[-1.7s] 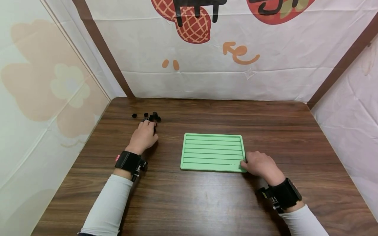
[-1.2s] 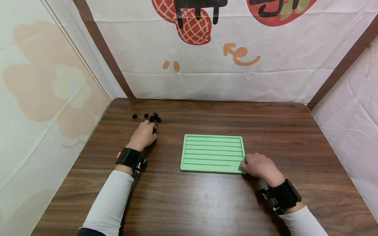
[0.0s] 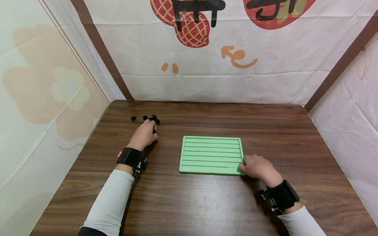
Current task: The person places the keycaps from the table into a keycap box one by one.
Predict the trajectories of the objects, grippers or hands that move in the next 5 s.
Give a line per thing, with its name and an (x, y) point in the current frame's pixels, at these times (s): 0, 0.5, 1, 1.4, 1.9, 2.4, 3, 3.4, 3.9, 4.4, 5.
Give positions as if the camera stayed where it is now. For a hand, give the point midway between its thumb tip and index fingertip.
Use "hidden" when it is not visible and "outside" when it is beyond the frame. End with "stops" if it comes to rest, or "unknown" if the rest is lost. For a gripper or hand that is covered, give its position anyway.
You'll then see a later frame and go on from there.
black keycap: (155, 131) (158, 129) (160, 129) (162, 128) (169, 129) (180, 133) (186, 136) (187, 138) stops
left hand: (148, 133) (151, 131) (156, 129) (158, 129) (165, 131) (176, 135) (182, 138) (182, 140) (181, 141) (182, 140) (172, 134)

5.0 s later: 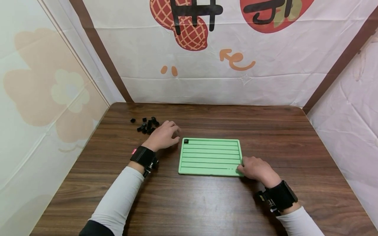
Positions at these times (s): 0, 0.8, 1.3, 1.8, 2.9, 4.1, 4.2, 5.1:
left hand: (172, 135) (153, 130) (146, 131) (143, 133) (143, 134) (154, 130) (155, 129) (158, 133)

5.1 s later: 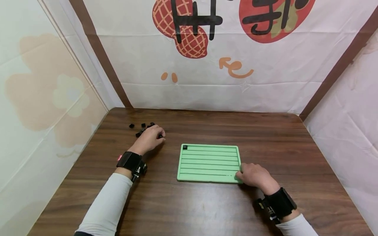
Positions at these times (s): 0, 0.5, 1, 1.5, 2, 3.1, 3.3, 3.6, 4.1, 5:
black keycap: (161, 136) (165, 137) (169, 137) (177, 137) (187, 141) (189, 146) stops
left hand: (157, 138) (160, 139) (165, 140) (174, 140) (183, 145) (184, 149) (184, 150) (184, 149) (183, 147) (170, 138)

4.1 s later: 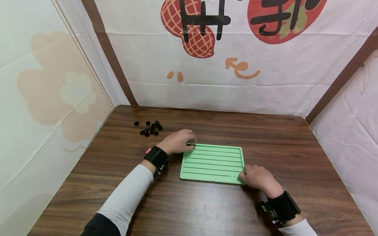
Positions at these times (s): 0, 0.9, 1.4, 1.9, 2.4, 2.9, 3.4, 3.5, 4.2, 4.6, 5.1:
left hand: (187, 146) (175, 137) (167, 135) (160, 135) (156, 136) (153, 135) (151, 135) (151, 135) (152, 134) (154, 134) (156, 132)

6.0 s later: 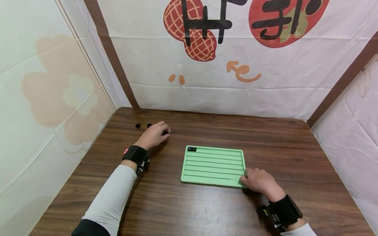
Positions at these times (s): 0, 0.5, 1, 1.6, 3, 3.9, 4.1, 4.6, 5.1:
black keycap: (165, 132) (170, 133) (172, 132) (180, 136) (193, 140) (198, 145) (198, 146) stops
left hand: (162, 135) (166, 135) (169, 134) (176, 138) (188, 143) (193, 148) (193, 149) stops

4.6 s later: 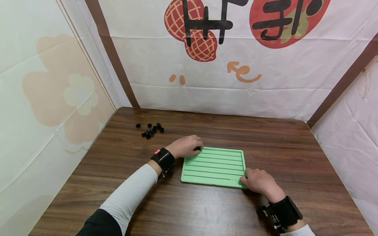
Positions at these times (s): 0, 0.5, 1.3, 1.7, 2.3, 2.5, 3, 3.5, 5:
left hand: (193, 151) (193, 152) (192, 150) (188, 146) (176, 138) (170, 135) (156, 130) (146, 130) (139, 134)

